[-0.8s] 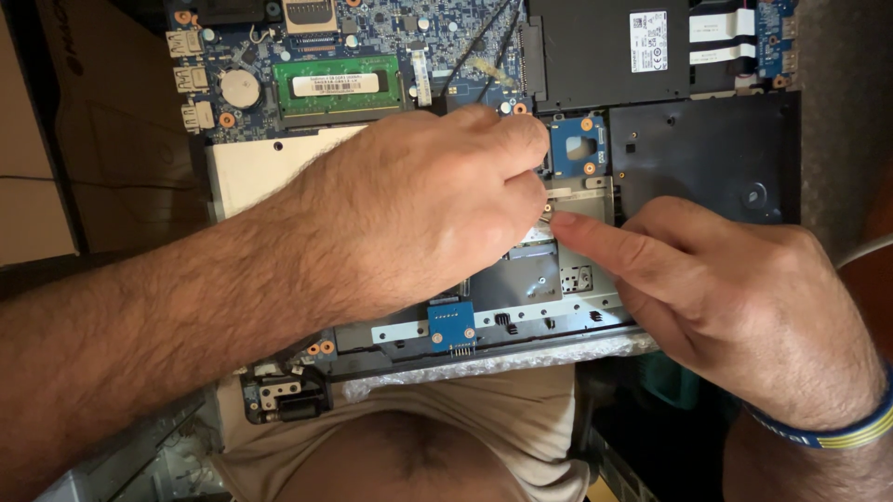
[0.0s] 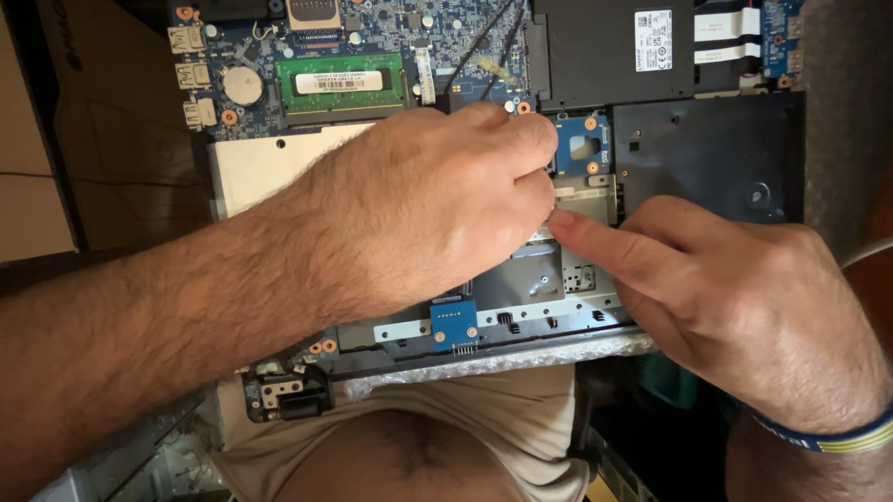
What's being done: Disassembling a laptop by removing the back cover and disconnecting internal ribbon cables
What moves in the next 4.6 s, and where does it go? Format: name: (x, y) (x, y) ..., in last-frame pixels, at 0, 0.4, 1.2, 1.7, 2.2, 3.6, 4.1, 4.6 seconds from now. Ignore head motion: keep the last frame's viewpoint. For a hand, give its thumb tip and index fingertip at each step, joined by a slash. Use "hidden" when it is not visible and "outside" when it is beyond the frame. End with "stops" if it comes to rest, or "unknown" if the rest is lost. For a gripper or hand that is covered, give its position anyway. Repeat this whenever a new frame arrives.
left hand: (483, 195)/(485, 224) (496, 195)/(490, 220) (489, 195)/(493, 221) (495, 194)/(492, 224) (499, 203)/(492, 230) (498, 204)/(496, 232) (506, 204)/(493, 225) (475, 191)/(483, 229)
right hand: (624, 264)/(565, 213) (622, 265)/(560, 212) (626, 262)/(567, 218) (620, 268)/(565, 216) (626, 272)/(564, 216) (627, 256)/(565, 216) (644, 268)/(557, 208) (696, 270)/(639, 220)

